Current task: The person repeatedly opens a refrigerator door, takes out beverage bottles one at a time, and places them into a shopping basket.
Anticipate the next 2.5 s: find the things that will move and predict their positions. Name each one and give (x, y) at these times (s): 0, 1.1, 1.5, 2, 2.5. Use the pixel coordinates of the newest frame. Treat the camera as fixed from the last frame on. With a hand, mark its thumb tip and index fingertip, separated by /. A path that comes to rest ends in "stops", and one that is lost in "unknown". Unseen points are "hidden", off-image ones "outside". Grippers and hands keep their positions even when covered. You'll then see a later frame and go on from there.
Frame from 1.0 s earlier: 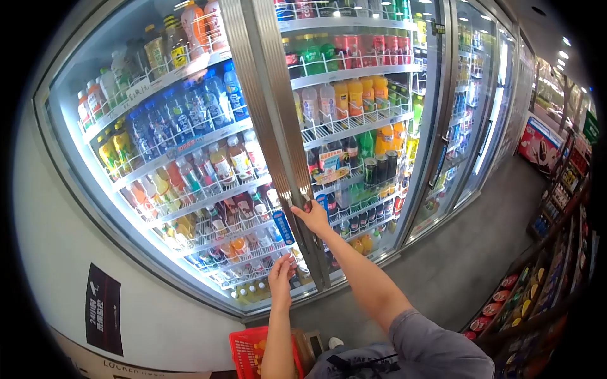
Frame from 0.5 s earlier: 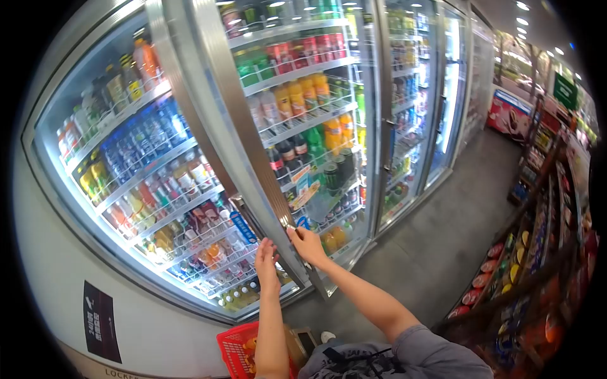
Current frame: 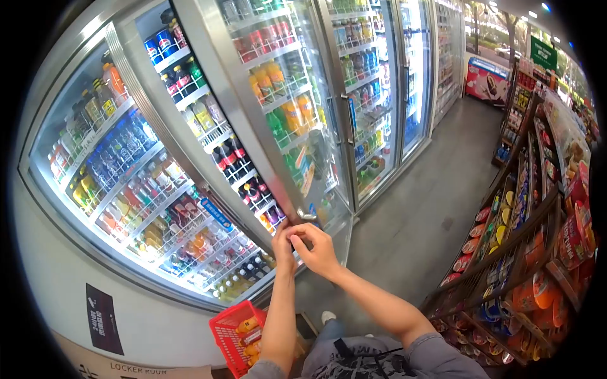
glass refrigerator door: (289, 133) (392, 100) stops
left hand: (287, 231)/(287, 220) (220, 173)/(229, 169) (222, 175)/(227, 172) (228, 184)/(234, 183) (229, 178)/(228, 176)
right hand: (295, 237)/(294, 231) (254, 150)/(251, 148) (235, 152)/(233, 152) (213, 155)/(212, 148) (213, 159)/(214, 154)

